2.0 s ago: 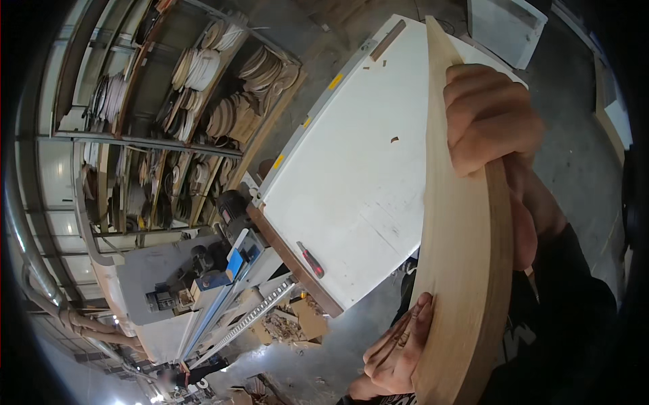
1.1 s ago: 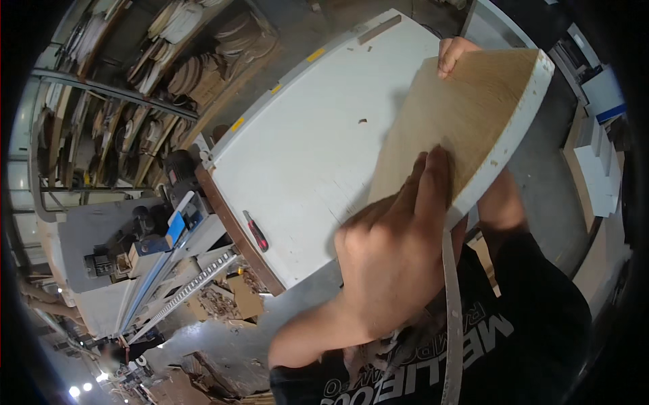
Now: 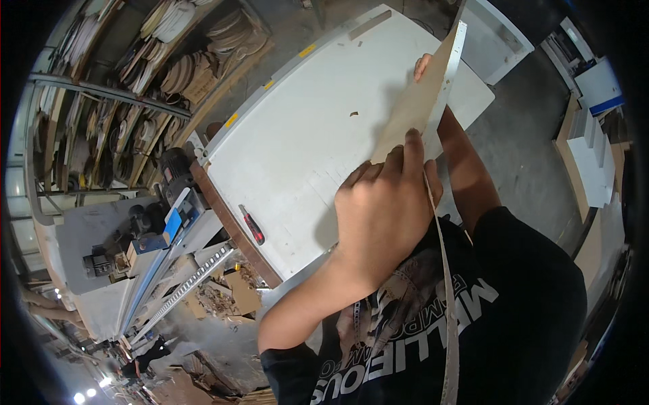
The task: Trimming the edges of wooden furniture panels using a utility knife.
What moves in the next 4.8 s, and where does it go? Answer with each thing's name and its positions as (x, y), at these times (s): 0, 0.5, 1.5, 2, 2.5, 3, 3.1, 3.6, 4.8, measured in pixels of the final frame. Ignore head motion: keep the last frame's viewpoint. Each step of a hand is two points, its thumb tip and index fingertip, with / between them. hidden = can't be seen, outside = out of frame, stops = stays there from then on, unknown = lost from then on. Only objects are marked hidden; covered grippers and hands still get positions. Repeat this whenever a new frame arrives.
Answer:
wood-grain furniture panel: (424, 111) (433, 136) (355, 175) (407, 135) (389, 159) (361, 184) (354, 184) (366, 183) (439, 120)
wood-tone edge banding strip: (449, 294) (455, 277) (346, 352) outside hidden hidden hidden hidden hidden
small gray metal scraper blade: hidden hidden hidden (156, 385) (199, 314) (248, 245) (257, 233) (341, 174) hidden
left hand: (425, 171)/(409, 144) (394, 165)/(386, 166) (267, 242)/(277, 231) outside/(156, 383) (236, 312)/(236, 313) (258, 237)/(257, 231) (265, 222)/(261, 212) (341, 192)/(334, 171) (329, 195)/(321, 185)
right hand: (447, 62)/(419, 73) (479, 93)/(462, 84) (375, 187)/(391, 153) (436, 96)/(446, 67) (398, 118)/(400, 83) (372, 174)/(376, 144) (367, 175)/(369, 148) (356, 173)/(355, 155) (350, 186)/(342, 162)

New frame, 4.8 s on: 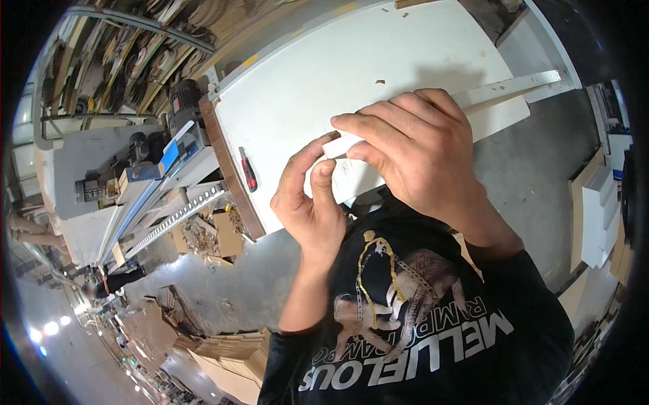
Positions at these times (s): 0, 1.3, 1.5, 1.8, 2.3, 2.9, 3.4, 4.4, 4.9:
wood-grain furniture panel: (477, 109) (474, 119) (471, 122) (475, 124) (480, 126) (477, 130) (473, 124) (523, 107) (527, 114)
left hand: (328, 156)/(323, 142) (276, 125)/(282, 110) (267, 131)/(274, 115) (271, 136)/(279, 118) (281, 134)/(286, 117) (295, 128)/(303, 113) (321, 122)/(294, 96) (535, 112)/(540, 95) (539, 116)/(544, 104)
right hand: (354, 152)/(352, 122) (547, 105)/(534, 87) (548, 109)/(538, 92) (554, 113)/(552, 101) (553, 113)/(563, 120) (554, 111)/(558, 106) (519, 116)/(511, 90) (513, 119)/(505, 102) (515, 126)/(512, 109)

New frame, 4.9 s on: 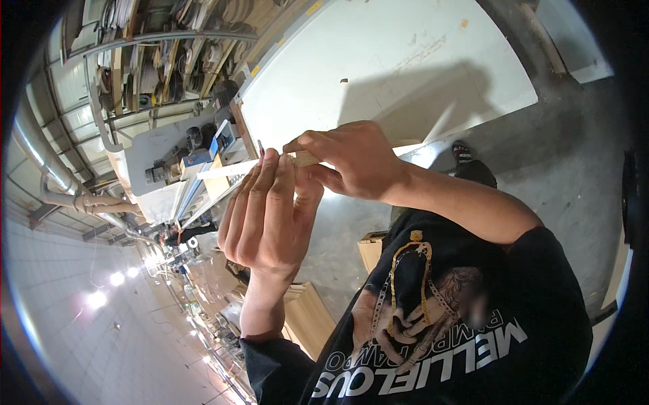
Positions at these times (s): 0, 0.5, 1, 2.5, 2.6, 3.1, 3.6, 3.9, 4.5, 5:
wood-grain furniture panel: (299, 160) (300, 170) (279, 170) (212, 263) (214, 267) (221, 271) (238, 270) (239, 265) (272, 189) (240, 208)
left hand: (298, 165)/(282, 157) (274, 172)/(273, 163) (284, 198)/(287, 172) (207, 328)/(240, 292) (212, 326)/(242, 295) (250, 323)/(274, 295) (273, 289)/(294, 267) (278, 265)/(299, 244) (235, 215)/(271, 194) (219, 233)/(251, 220)
right hand: (297, 171)/(301, 151) (304, 184)/(294, 157) (304, 196)/(301, 173) (288, 330)/(262, 299) (289, 337)/(266, 308) (310, 363)/(278, 341) (320, 359)/(274, 347) (282, 326)/(234, 307) (312, 210)/(297, 184) (289, 241)/(267, 214)

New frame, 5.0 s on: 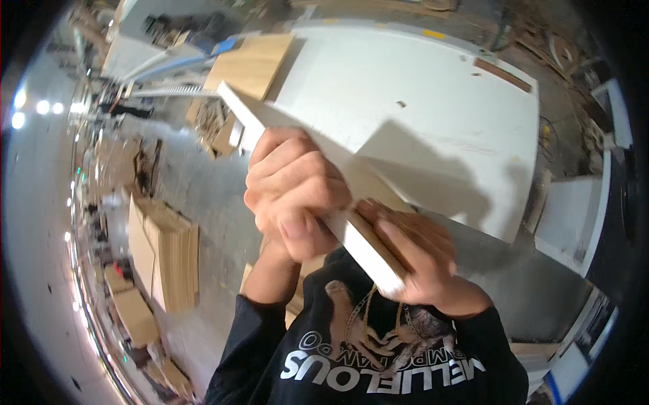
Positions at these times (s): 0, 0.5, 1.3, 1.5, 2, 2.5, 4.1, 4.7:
wood-grain furniture panel: (340, 177) (201, 163) (218, 170) (235, 167) (263, 166) (271, 215) (335, 142) (359, 101)
white edge banding strip: hidden hidden hidden hidden hidden hidden (292, 129) (232, 60)
left hand: (320, 205)/(335, 199) (239, 333)/(264, 301) (170, 353)/(203, 364) (157, 350)/(183, 367) (145, 327)/(151, 349) (178, 303)/(160, 314) (474, 127)/(455, 124) (146, 59)/(168, 51)
right hand: (359, 253)/(378, 217) (348, 384)/(343, 369) (319, 353)/(315, 334) (329, 355)/(326, 339) (350, 360)/(355, 342) (375, 375)/(383, 367) (504, 117)/(496, 134) (494, 59)/(485, 74)

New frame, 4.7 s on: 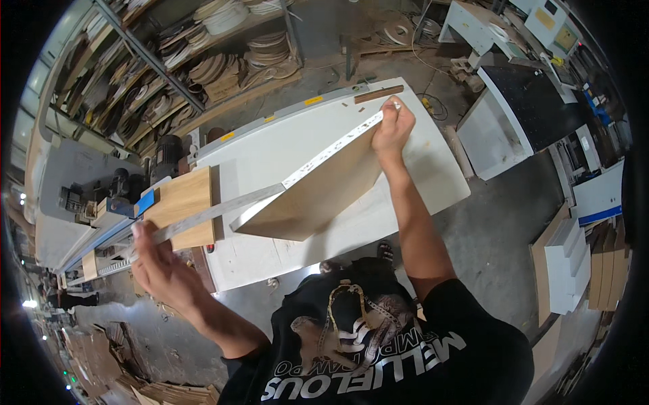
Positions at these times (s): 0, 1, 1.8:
wood-grain furniture panel: (319, 192) (345, 183) (400, 157)
left hand: (129, 236)/(146, 223) (135, 356)/(143, 343) (353, 229)/(344, 225)
right hand: (388, 103)/(386, 116) (431, 107)/(423, 117) (458, 85)/(455, 90)

